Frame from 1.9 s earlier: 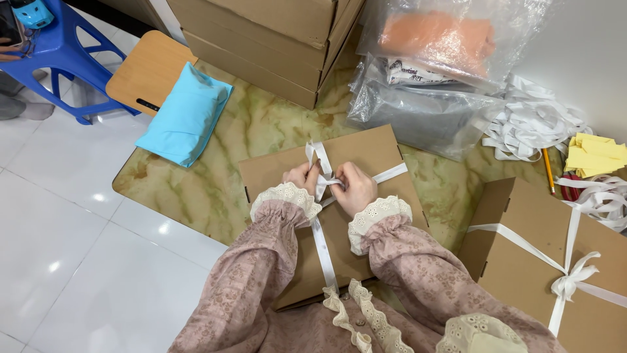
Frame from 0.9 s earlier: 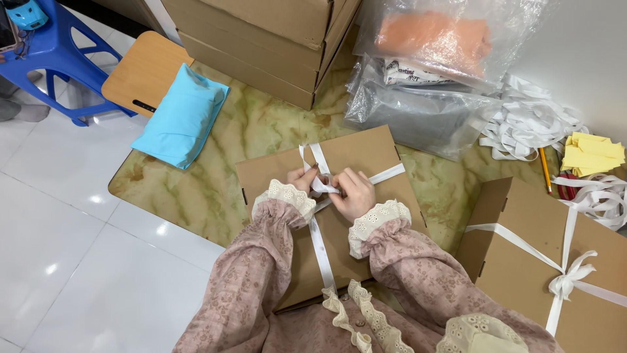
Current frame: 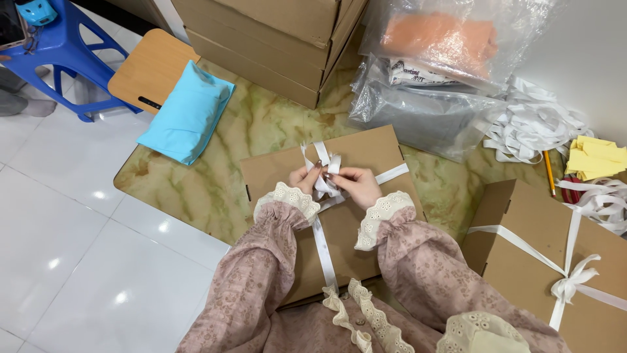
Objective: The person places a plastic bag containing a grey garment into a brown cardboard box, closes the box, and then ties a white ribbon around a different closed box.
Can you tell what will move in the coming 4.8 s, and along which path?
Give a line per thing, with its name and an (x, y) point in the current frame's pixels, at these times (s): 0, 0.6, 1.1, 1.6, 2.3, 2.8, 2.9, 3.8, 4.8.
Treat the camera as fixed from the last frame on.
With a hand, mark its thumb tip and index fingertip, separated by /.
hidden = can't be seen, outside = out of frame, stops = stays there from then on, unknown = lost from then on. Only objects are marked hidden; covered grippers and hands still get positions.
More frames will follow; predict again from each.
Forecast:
white ribbon: (325, 182) (326, 195) (320, 201) (318, 201) (317, 203) (311, 211) (311, 210) (309, 213) (313, 204)
left hand: (321, 161)/(324, 175) (296, 191)/(308, 197) (283, 205)/(290, 224) (273, 213)/(277, 232) (271, 202)/(277, 221) (277, 191)/(279, 211) (277, 192)/(278, 212) (275, 194)/(273, 224) (298, 207)/(304, 195)
right hand: (328, 177)/(329, 180) (351, 160)/(353, 163) (371, 152)/(375, 155) (378, 149)/(385, 155) (374, 142)/(391, 128) (309, 214)/(303, 204) (309, 212)/(301, 203) (306, 210)/(300, 208) (313, 204)/(312, 204)

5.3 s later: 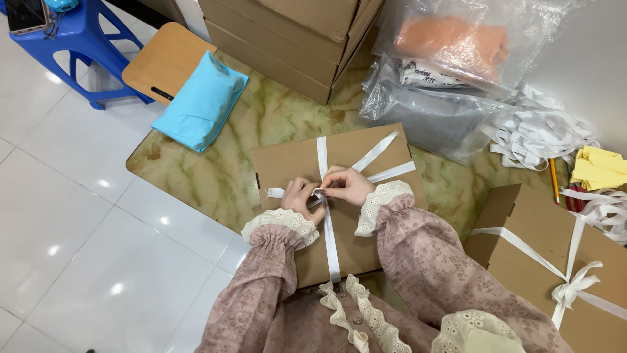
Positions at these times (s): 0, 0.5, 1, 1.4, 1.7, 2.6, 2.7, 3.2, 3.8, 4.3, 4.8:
white ribbon: (321, 194) (324, 189) stops
left hand: (322, 204)/(321, 188) (326, 190)/(327, 199) (323, 186)/(324, 201) (329, 185)/(330, 205) (326, 181)/(335, 196) (322, 180)/(334, 190) (322, 180)/(334, 190) (321, 180)/(333, 190) (315, 180)/(324, 195) (314, 181)/(310, 200) (324, 177)/(337, 174)
right hand: (324, 191)/(322, 190) (332, 184)/(327, 179) (347, 186)/(348, 179) (343, 183)/(344, 177) (340, 171)/(338, 170) (330, 182)/(326, 185) (329, 184)/(328, 188) (330, 178)/(329, 184) (333, 178)/(331, 181) (334, 181)/(334, 189) (328, 188)/(326, 192)

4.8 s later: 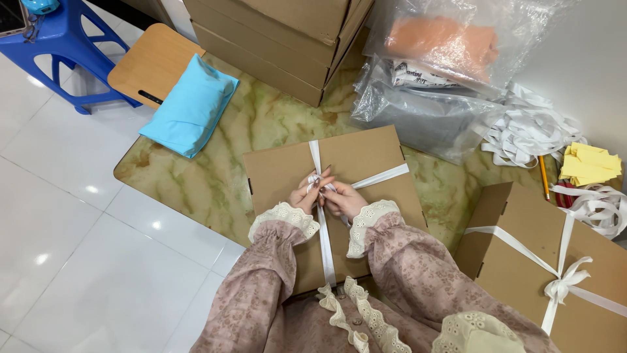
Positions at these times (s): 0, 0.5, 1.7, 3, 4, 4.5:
white ribbon: (320, 188) (321, 192) (317, 197) stops
left hand: (319, 181)/(332, 177) (322, 188)/(318, 190) (319, 204)/(313, 200) (315, 204)/(312, 206) stops
right hand: (323, 191)/(321, 195) (325, 202)/(322, 191) (325, 194)/(322, 192) (319, 195)/(315, 190) (327, 187)/(323, 175) (320, 206)/(322, 206)

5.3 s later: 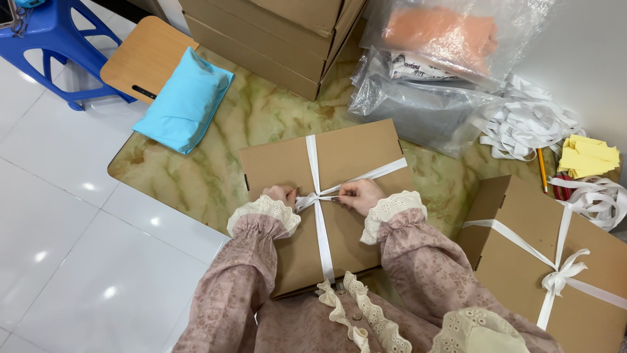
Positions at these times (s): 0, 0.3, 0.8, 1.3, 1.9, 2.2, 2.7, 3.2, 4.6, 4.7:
brown cardboard box with ribbon: (327, 204) (327, 204) (328, 206) (330, 203) (337, 209) (330, 223) (329, 234) (373, 215) (557, 272) (555, 270)
white ribbon: (316, 197) (316, 198) (316, 198) (317, 198) (327, 199) (320, 211) (322, 219) (381, 196) (600, 273) (599, 271)
left hand: (295, 194)/(295, 201) (293, 193)/(294, 201) (260, 192)/(244, 180) (285, 230)/(255, 225) (293, 221)/(264, 210) (270, 229)/(257, 200) (276, 229)/(261, 197) (299, 204)/(304, 179) (566, 284)/(523, 243) (557, 280)/(517, 243)
right hand: (340, 200)/(342, 204) (339, 201)/(341, 204) (390, 172)/(398, 158) (397, 202)/(411, 189) (400, 237)/(417, 228) (380, 264)/(401, 260) (379, 290)/(400, 286) (459, 317)/(480, 289) (622, 342)/outside outside

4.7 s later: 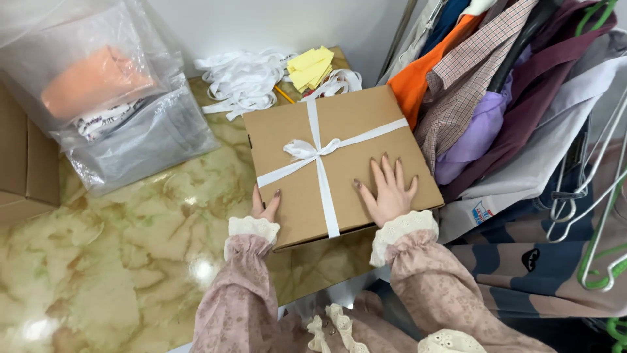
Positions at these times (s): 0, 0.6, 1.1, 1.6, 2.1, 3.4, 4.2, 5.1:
brown cardboard box with ribbon: (335, 164) (341, 156) (344, 152) (347, 149) (349, 134) stops
left hand: (281, 189)/(257, 182) (282, 181)/(260, 175) (289, 202)/(265, 198) (285, 235)/(263, 208) (198, 247)/(178, 242) outside unknown
right hand: (361, 184)/(371, 160) (360, 178)/(370, 158) (359, 177)/(371, 159) (344, 175)/(357, 153) (218, 222)/(228, 191) outside unknown

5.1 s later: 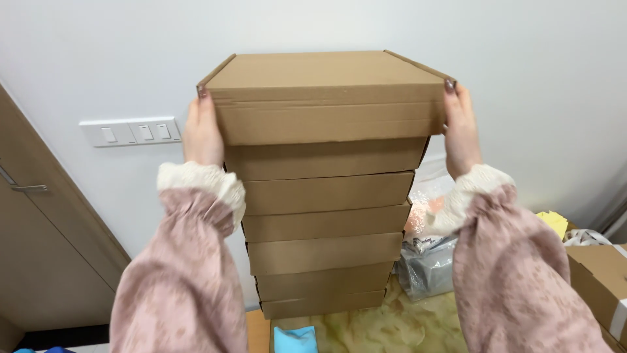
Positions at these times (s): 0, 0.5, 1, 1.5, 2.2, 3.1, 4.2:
plain brown cardboard box: (328, 96) (325, 103) (334, 121) (338, 142) (433, 294) outside outside
left hand: (203, 87)/(204, 90) (189, 65)/(206, 74) (188, 139)/(196, 110) (201, 193)/(205, 156) outside/(295, 321) outside outside
right hand: (444, 81)/(441, 74) (450, 71)/(427, 80) (474, 127)/(462, 85) (487, 168)/(470, 157) (604, 349)/(587, 287) outside outside

